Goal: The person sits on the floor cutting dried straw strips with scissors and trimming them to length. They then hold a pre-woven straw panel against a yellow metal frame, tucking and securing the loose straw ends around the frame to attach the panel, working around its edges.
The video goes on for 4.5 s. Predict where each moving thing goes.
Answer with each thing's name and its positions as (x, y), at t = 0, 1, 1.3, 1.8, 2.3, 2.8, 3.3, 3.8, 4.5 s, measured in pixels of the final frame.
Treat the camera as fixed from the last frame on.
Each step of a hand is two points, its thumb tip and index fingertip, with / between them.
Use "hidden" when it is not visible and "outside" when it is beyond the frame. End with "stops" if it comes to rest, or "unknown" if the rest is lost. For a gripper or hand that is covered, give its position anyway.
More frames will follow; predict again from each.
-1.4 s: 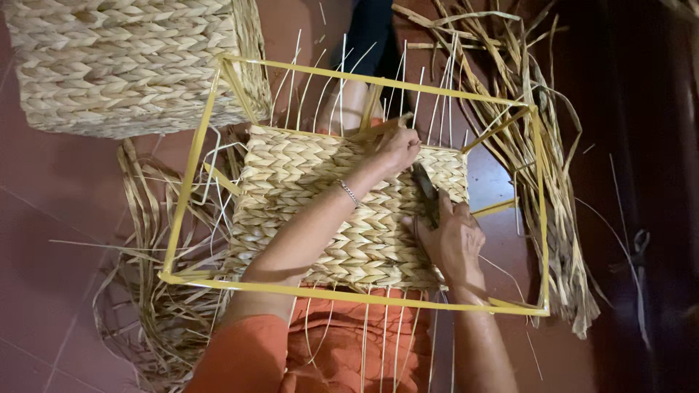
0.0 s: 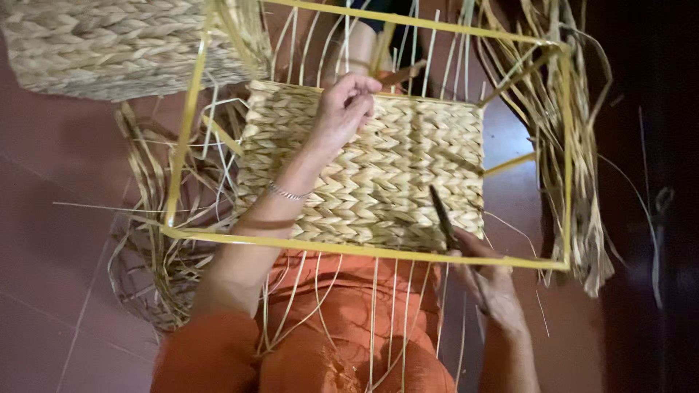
dark metal scissors: (448, 231) (461, 287) (439, 249) (427, 211) (427, 219) (463, 287) (454, 284) (456, 277) (455, 277)
left hand: (374, 97)/(380, 94) (414, 173)/(412, 178) (409, 173)/(407, 172) (412, 170)/(408, 173) (413, 155)/(409, 158) (398, 204)/(399, 202) (402, 215)/(395, 211) (425, 211)/(423, 212) (426, 220)/(424, 218)
right hand: (454, 258)/(452, 233) (450, 304)/(467, 276) (420, 269)/(454, 235) (416, 237)/(442, 202) (420, 240)/(438, 219) (444, 313)/(466, 268) (435, 306)/(464, 268) (440, 304)/(471, 269) (435, 299)/(471, 263)

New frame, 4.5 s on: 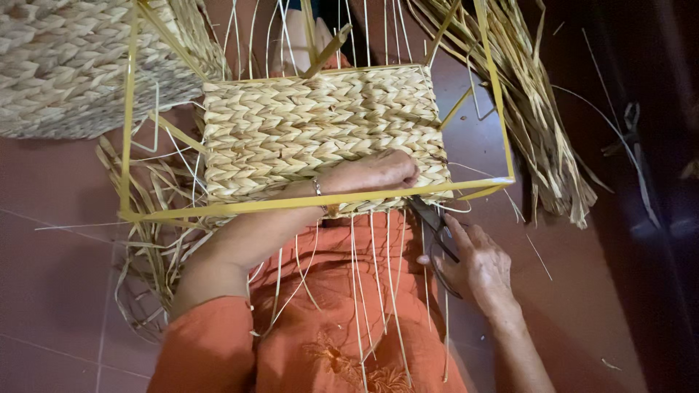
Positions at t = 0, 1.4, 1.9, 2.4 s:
dark metal scissors: (437, 231) (431, 226) (560, 229) (468, 176)
left hand: (404, 186)/(401, 185) (414, 157)/(409, 158) (442, 162)/(440, 156) (443, 152)/(436, 153)
right hand: (421, 257)/(449, 215) (431, 250)/(442, 213) (537, 234)/(558, 209) (468, 203)/(481, 172)

